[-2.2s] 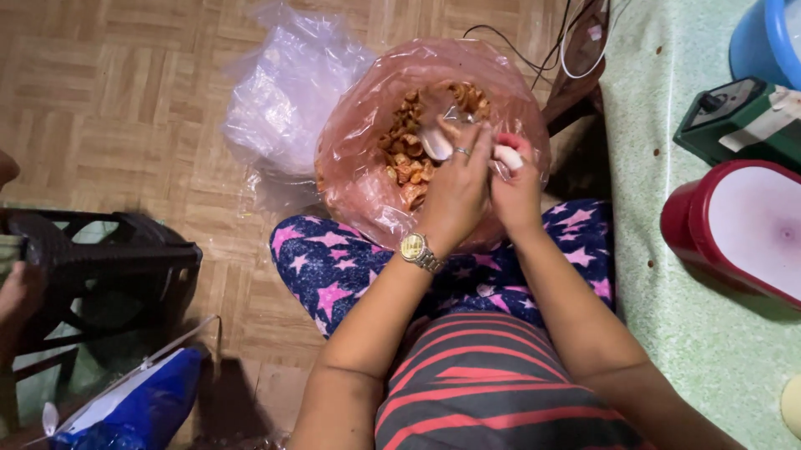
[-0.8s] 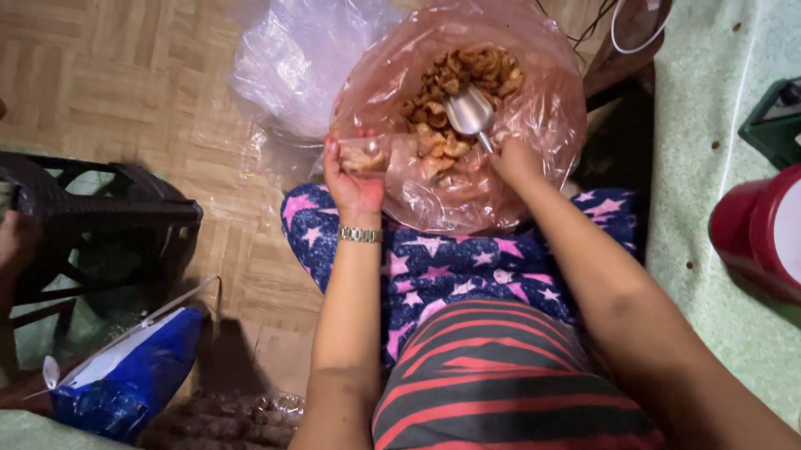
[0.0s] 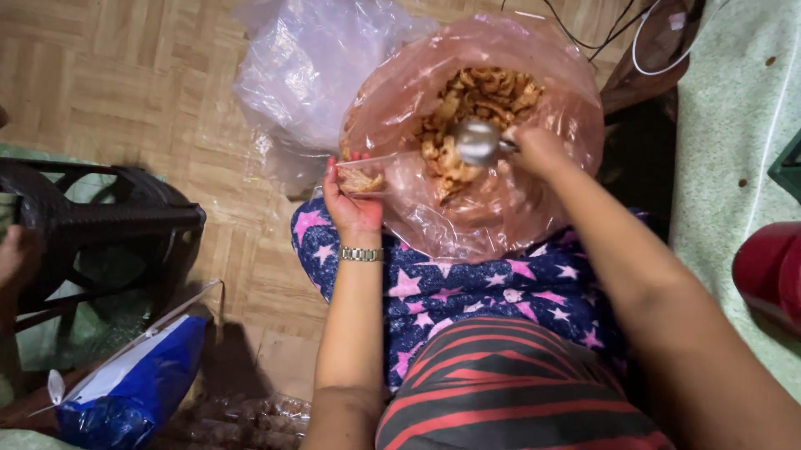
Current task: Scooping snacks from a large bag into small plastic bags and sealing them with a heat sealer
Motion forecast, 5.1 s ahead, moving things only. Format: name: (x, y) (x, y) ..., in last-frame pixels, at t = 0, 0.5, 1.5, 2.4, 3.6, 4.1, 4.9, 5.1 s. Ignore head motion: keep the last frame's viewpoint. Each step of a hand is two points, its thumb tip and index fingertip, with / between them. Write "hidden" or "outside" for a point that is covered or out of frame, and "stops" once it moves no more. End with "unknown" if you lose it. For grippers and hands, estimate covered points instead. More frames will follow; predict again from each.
metal scoop: (478, 141) (458, 147) (456, 147) (559, 133) (571, 163) (591, 161) (482, 133) (482, 133)
small clear snack bag: (369, 176) (371, 172) (355, 169) (457, 139) (449, 142) (465, 144) (457, 157) (463, 167)
left hand: (329, 169)/(329, 160) (333, 164)/(330, 167) (311, 157)/(313, 160) (418, 143)/(424, 145) (409, 140)/(417, 117) (417, 145)/(426, 129) (412, 147)/(419, 124) (432, 155)/(432, 117)
right hand: (511, 155)/(517, 148) (495, 167)/(498, 157) (497, 165)/(491, 144) (654, 133)/(646, 133) (651, 193)/(635, 161) (693, 186)/(675, 174) (509, 183)/(500, 170) (502, 198)/(504, 167)

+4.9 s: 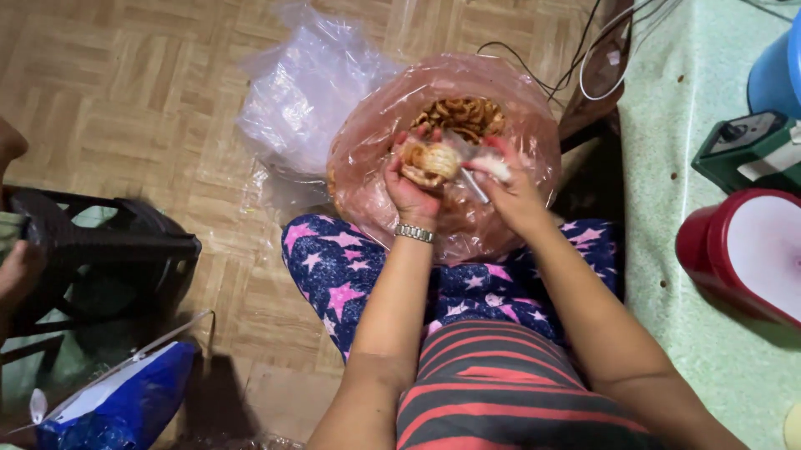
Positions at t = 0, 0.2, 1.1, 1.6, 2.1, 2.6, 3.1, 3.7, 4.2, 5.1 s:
small clear snack bag: (433, 161) (438, 167) (394, 231) (341, 186) (356, 181) (426, 192) (444, 185) (588, 197) (705, 223) outside
fried snack piece: hidden hidden hidden hidden (445, 139) (462, 162) (464, 162) hidden hidden hidden
left hand: (395, 156)/(400, 137) (410, 158)/(410, 127) (373, 229)/(382, 193) (321, 197)/(325, 171) (336, 192)/(330, 172) (408, 205)/(400, 170) (425, 192)/(417, 154) (567, 221)/(586, 160) (637, 214)/(711, 169) outside
right hand: (477, 180)/(469, 168) (471, 191)/(471, 164) (446, 243)/(435, 218) (425, 170)/(432, 162) (453, 148)/(460, 141) (476, 163)/(488, 157) (485, 171)/(494, 155) (641, 215)/(645, 175) (779, 224)/(793, 211) outside

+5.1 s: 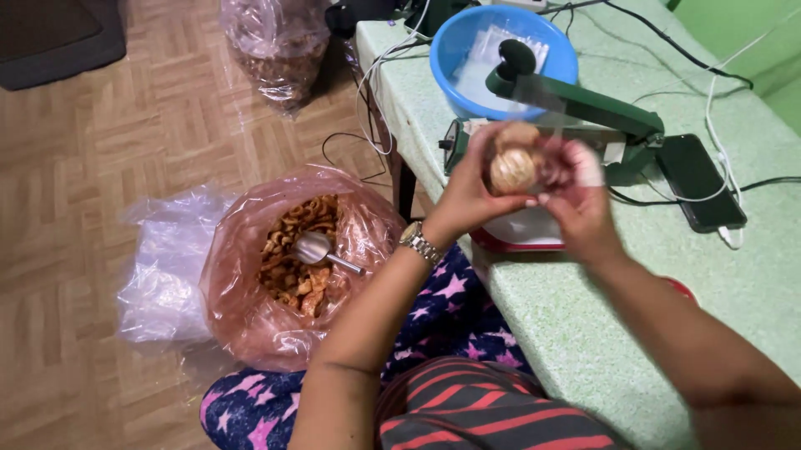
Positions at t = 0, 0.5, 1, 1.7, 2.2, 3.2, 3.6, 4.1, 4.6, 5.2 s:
small clear snack bag: (516, 160) (566, 139) (574, 155) (573, 158) (498, 145) (536, 173) stops
green heat sealer: (569, 129) (569, 129) (569, 129) (569, 129) (569, 129) (569, 129) (569, 129) (549, 124) (553, 130) (558, 132)
left hand: (536, 204)/(507, 123) (566, 162)/(559, 100) (586, 126)/(590, 101) (588, 132)/(596, 122) (434, 117)/(435, 117) (495, 106)/(498, 106) (504, 97)/(504, 101) (549, 45)/(525, 70) (539, 42)/(532, 63) (543, 38)/(533, 63)
right hand: (546, 189)/(564, 140) (579, 157)/(604, 115) (598, 135)/(614, 98) (617, 139)/(617, 123) (504, 72)/(504, 67) (551, 107)/(558, 113) (566, 107)/(572, 107) (556, 95)/(571, 108) (570, 167)/(573, 147) (555, 179)/(559, 137)

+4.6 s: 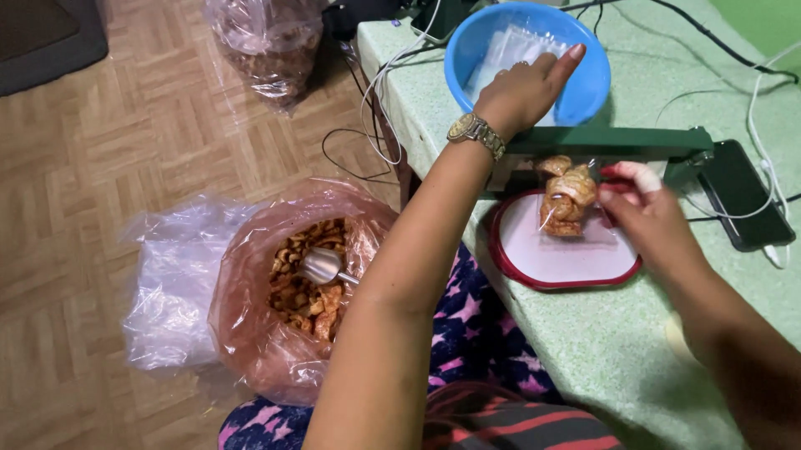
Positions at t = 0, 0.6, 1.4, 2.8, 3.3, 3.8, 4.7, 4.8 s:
metal scoop: (323, 266) (323, 266) (323, 266) (323, 266) (323, 266) (323, 266) (341, 215) (344, 207)
small clear snack bag: hidden hidden hidden hidden (510, 73) (315, 189) (262, 383) (272, 375)
green heat sealer: (586, 153) (588, 153) (563, 123) stops
left hand: (577, 58)/(559, 72) (583, 55)/(561, 73) (547, 1)/(550, 1) (533, 118)/(528, 108) (505, 75)/(494, 53) (285, 184)/(279, 163) (238, 394)/(225, 397) (249, 384)/(237, 389)
right hand: (606, 195)/(608, 170) (589, 209)/(591, 159) (566, 222)/(597, 166) unknown

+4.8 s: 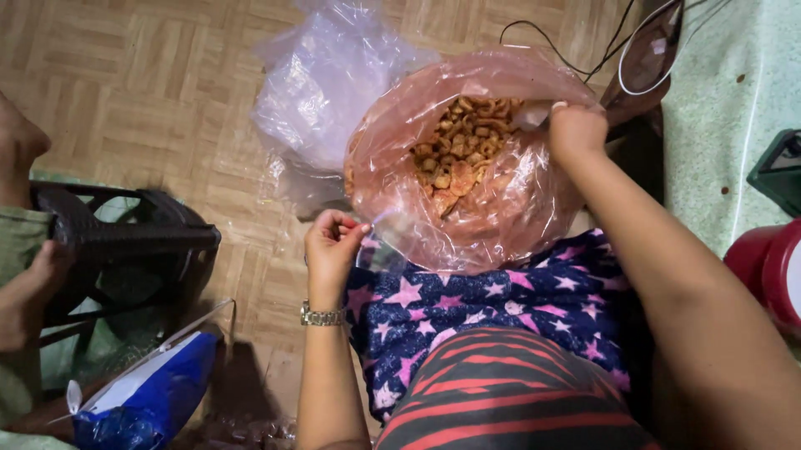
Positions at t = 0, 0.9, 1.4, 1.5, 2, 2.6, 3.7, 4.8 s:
metal scoop: (533, 115) (525, 115) (488, 131) (495, 129) (460, 169) (449, 159) (526, 172) (550, 183)
small clear snack bag: (392, 234) (387, 210) (394, 219) (397, 216) (382, 242) (366, 201) (460, 156) (482, 152)
left hand: (368, 228)/(355, 226) (384, 223)/(376, 209) (387, 219)/(378, 203) (396, 212)/(374, 202) (385, 214)/(361, 219) (371, 202)/(371, 193) (460, 170)/(466, 133) (486, 167)/(486, 151)
right hand: (560, 113)/(563, 115) (551, 118)/(554, 123) (515, 161)/(521, 157) (513, 160)/(518, 157) (485, 181)/(483, 175) (472, 190)/(476, 173) (570, 183)/(567, 159) (569, 156)/(575, 154)

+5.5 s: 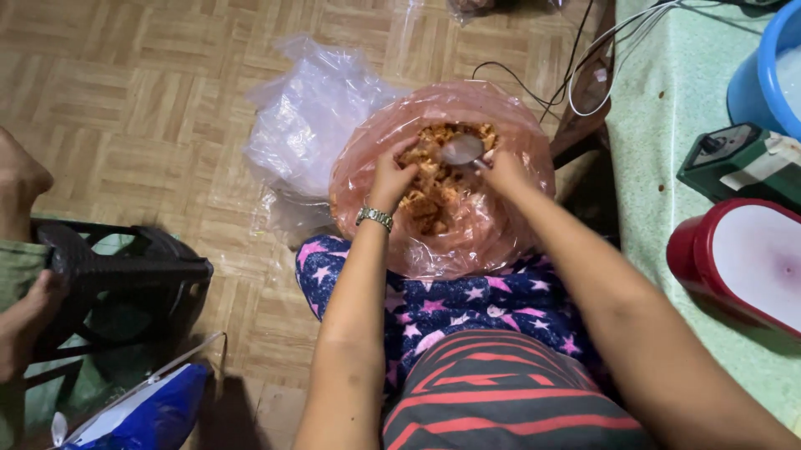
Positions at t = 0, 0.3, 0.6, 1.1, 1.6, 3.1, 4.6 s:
metal scoop: (463, 151) (465, 169) stops
small clear snack bag: (429, 160) (435, 151) (465, 140) (512, 152) (543, 179) (571, 181) outside
left hand: (416, 172)/(418, 138) (423, 162)/(427, 128) (468, 151)/(476, 117) (453, 135)/(452, 123) (492, 177)/(486, 143) (539, 182)/(534, 137) outside
right hand: (482, 174)/(488, 168) (466, 150)/(469, 127) (471, 165)/(473, 155) (568, 143)/(561, 138) (625, 157)/(603, 162) (638, 196)/(638, 174) outside

